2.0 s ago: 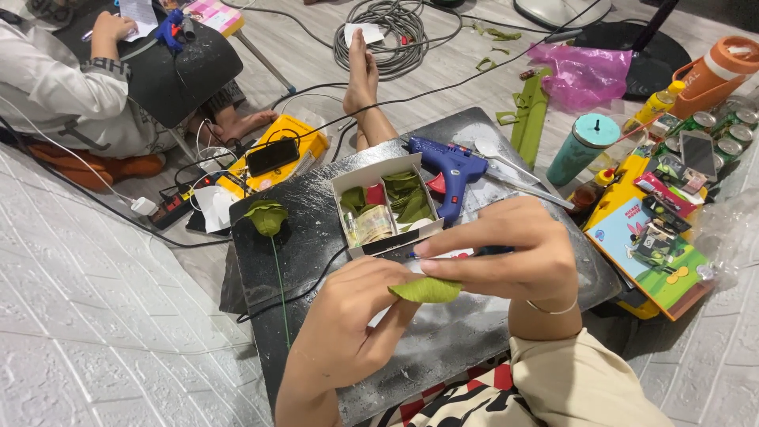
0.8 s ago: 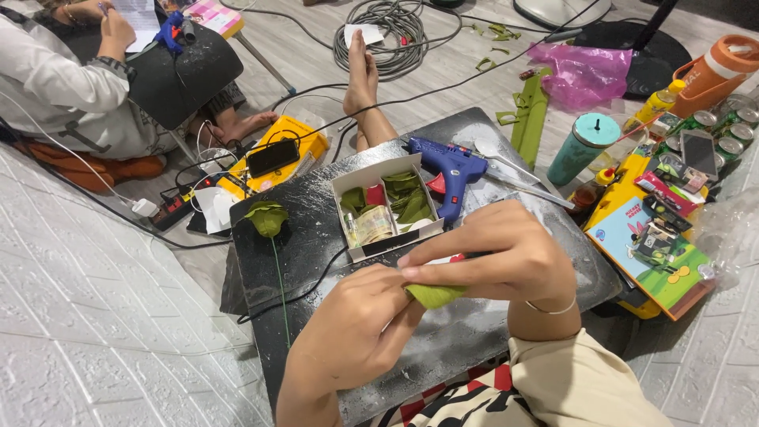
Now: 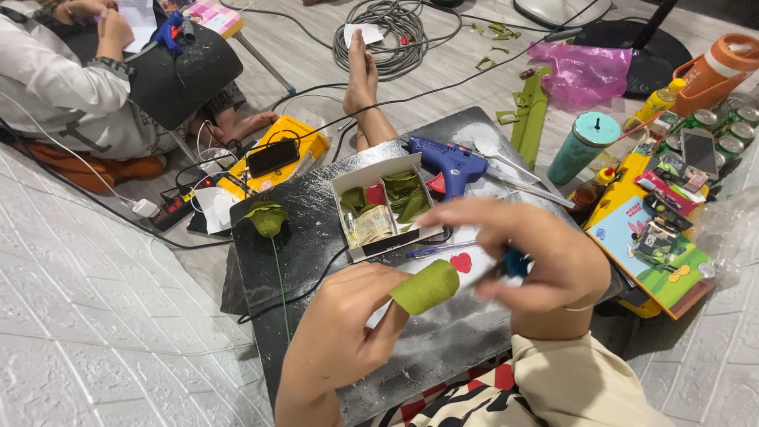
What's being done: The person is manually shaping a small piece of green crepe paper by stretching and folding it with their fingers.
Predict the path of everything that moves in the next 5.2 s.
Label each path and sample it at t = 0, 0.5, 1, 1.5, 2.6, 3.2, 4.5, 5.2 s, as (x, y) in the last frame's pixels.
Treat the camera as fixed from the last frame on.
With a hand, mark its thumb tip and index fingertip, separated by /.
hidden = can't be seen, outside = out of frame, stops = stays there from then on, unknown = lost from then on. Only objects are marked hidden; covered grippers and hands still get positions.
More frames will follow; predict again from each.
green crepe paper petal: (425, 287) (395, 343) (345, 281) (425, 289) (400, 264) (392, 279) (432, 294) (419, 265)
blue-handled scissors: (499, 268) (454, 270) (445, 223) (465, 269) (487, 238) (460, 232) (460, 269) (456, 252)
left hand: (408, 313)/(415, 286) (414, 326)/(422, 321) (375, 276)/(400, 266) (405, 314)/(416, 277) (395, 296)/(407, 291) (401, 298)/(414, 285) (404, 313)/(417, 277) (402, 300)/(413, 297)
right hand: (477, 286)/(450, 211) (435, 297)/(430, 279) (435, 234)/(417, 222) (449, 293)/(397, 262) (460, 263)/(450, 193) (412, 266)/(410, 252) (448, 292)/(410, 254) (401, 251)/(433, 252)

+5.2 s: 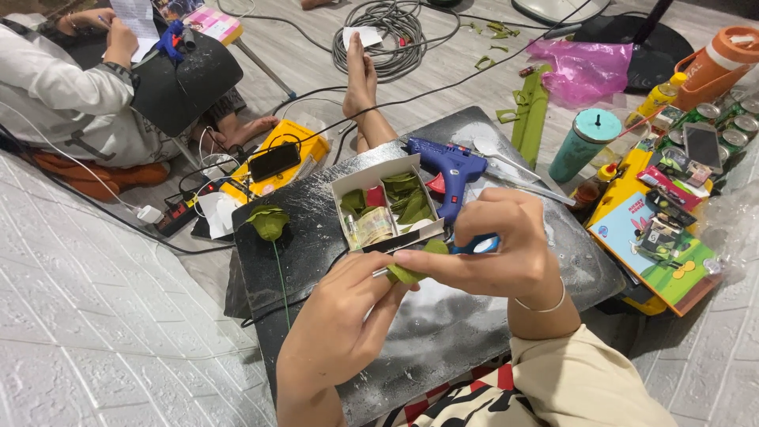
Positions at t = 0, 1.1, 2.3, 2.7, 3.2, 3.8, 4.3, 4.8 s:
green crepe paper petal: (415, 263) (426, 294) (405, 300) (413, 308) (393, 305) (368, 309) (359, 293) (371, 293)
blue-handled scissors: (451, 250) (430, 267) (418, 253) (423, 254) (428, 259) (419, 268) (450, 255) (435, 270)
left hand: (399, 298)/(410, 295) (389, 316)/(410, 293) (380, 319)/(386, 292) (391, 326)/(399, 294) (387, 321)/(392, 307) (368, 333)/(382, 306) (355, 316)/(358, 293) (368, 312)/(368, 285)
right hand: (397, 250)/(428, 250) (390, 282)/(388, 285) (402, 296)/(377, 285) (412, 289)/(390, 290) (379, 271)/(394, 277) (370, 290)/(383, 286) (430, 271)/(442, 232) (390, 317)/(376, 259)

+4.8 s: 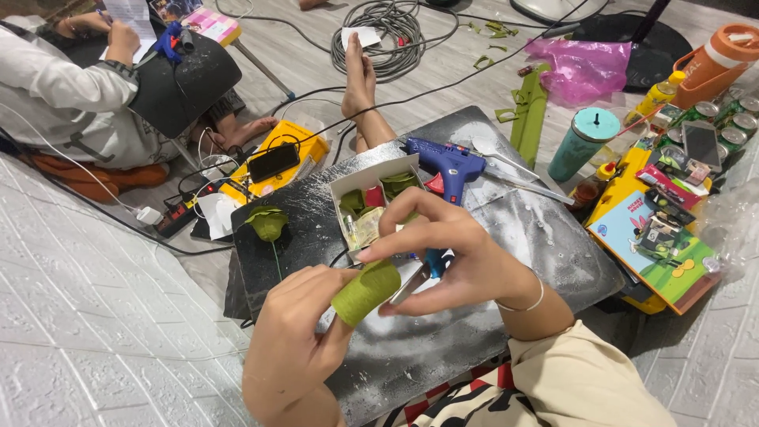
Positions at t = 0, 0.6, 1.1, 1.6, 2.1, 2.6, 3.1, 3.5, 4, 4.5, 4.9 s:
green crepe paper petal: (365, 292) (381, 290) (386, 152) (405, 174) (404, 177) (404, 177) hidden hidden hidden hidden hidden
blue-handled scissors: (429, 268) (428, 265) (417, 147) (423, 157) (421, 159) (421, 156) (415, 171) (408, 172) (404, 171) stops
left hand: (363, 311)/(363, 284) (373, 310)/(380, 277) (388, 299)/(394, 287) (389, 302)/(395, 290) stops
right hand: (385, 315)/(370, 258) (407, 282)/(389, 263) (409, 157)/(394, 141) (431, 168)/(426, 162) (426, 172)/(421, 164) (421, 164)/(422, 168) (414, 184)/(417, 177) (416, 183)/(414, 176) (408, 181)/(409, 171) (408, 183)/(394, 169) (413, 178)/(402, 171)

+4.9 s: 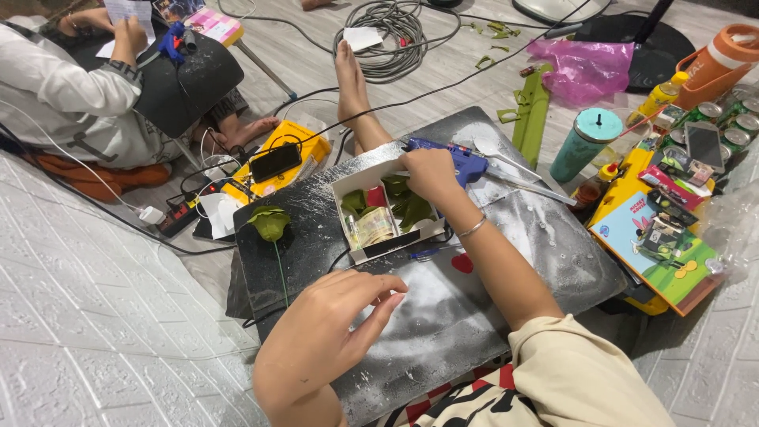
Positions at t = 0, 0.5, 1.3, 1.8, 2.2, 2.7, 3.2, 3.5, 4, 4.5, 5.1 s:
green crepe paper petal: hidden hidden (417, 209) (385, 273) (403, 268) (405, 269) (402, 271) (401, 272) (401, 280) (409, 312) (408, 307)
blue-handled scissors: (404, 173) (415, 206) (425, 193) (430, 259) (429, 273) (432, 271) (426, 273) (425, 273) (434, 277) (446, 305) (446, 298)
left hand: (396, 304)/(399, 288) (363, 312)/(368, 299) (367, 292)/(366, 265) (379, 294)/(382, 266) (384, 282)/(386, 260) (384, 284)/(385, 267) (379, 292)/(381, 270) (376, 287)/(381, 267) (382, 294)/(382, 275) (400, 324)/(400, 302) (399, 314)/(397, 300)
right hand: (416, 176)/(405, 169) (425, 215)/(414, 204) (421, 206)/(410, 185) (420, 279)/(405, 246) (406, 296)/(401, 259) (403, 296)/(402, 266) (403, 296)/(399, 266) (406, 288)/(398, 265) (401, 290)/(402, 272) (417, 319)/(417, 298) (414, 315)/(414, 294)

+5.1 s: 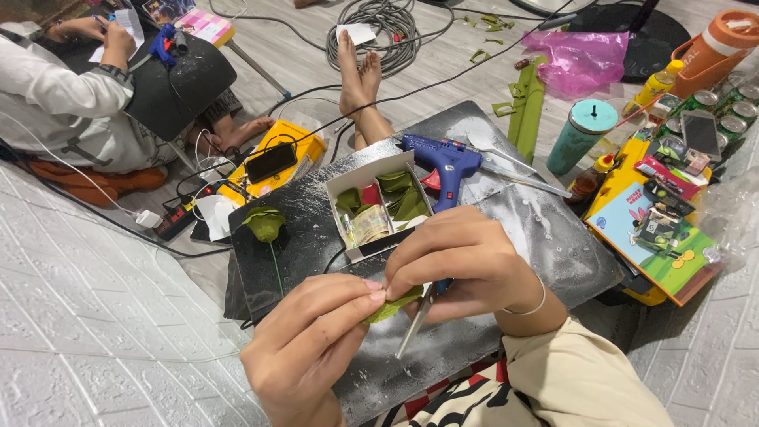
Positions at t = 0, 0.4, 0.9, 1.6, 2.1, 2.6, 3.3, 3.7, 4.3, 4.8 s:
green crepe paper petal: (391, 306) (387, 305) (386, 298) (335, 250) (373, 265) (373, 271) (358, 270) (384, 278) (374, 281) (375, 292)
blue-handled scissors: (429, 297) (429, 295) (424, 291) (435, 243) (424, 260) (431, 236) (453, 255) (429, 271) (432, 269) (436, 267)
left hand: (383, 314)/(380, 299) (388, 319)/(376, 300) (383, 312)/(373, 291) (332, 265)/(295, 234) (365, 281)/(344, 234) (368, 281)/(346, 236) (375, 281)/(345, 240) (379, 300)/(346, 245) (382, 298)/(366, 256) (350, 297)/(342, 277)
right hand: (397, 314)/(397, 293) (394, 305)/(392, 291) (390, 303)/(393, 284) (397, 274)/(387, 209) (383, 283)/(364, 254) (389, 276)/(379, 258) (420, 272)/(432, 242) (398, 290)/(385, 267) (403, 306)/(395, 264) (412, 291)/(419, 279)

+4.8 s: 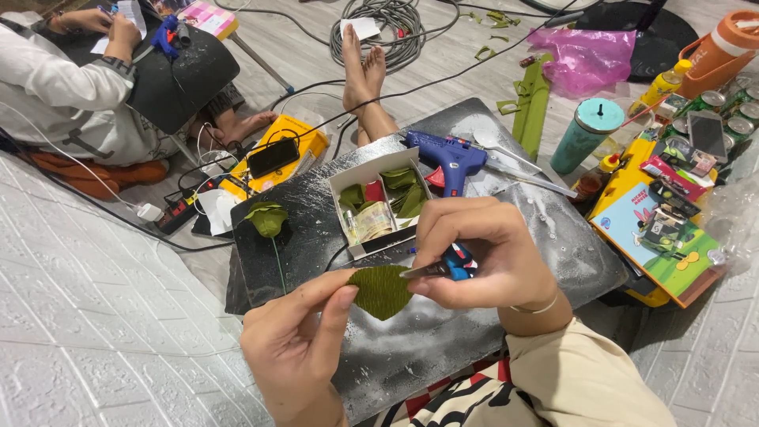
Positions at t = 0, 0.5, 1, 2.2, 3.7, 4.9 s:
green crepe paper petal: (381, 291) (381, 289) (373, 271) (364, 257) (378, 290) (351, 270)
blue-handled scissors: (442, 266) (448, 262) (443, 251) (462, 250) hidden (433, 275)
left hand: (354, 295)/(347, 275) (349, 285)/(341, 263) (388, 294)/(369, 249) (370, 277)/(374, 244) (376, 301)/(351, 270) (357, 282)/(317, 238)
right hand: (418, 290)/(425, 278) (421, 283)/(434, 266) (412, 273)/(421, 257) (431, 287)/(412, 215) (397, 291)/(371, 270) (399, 307)/(384, 234)

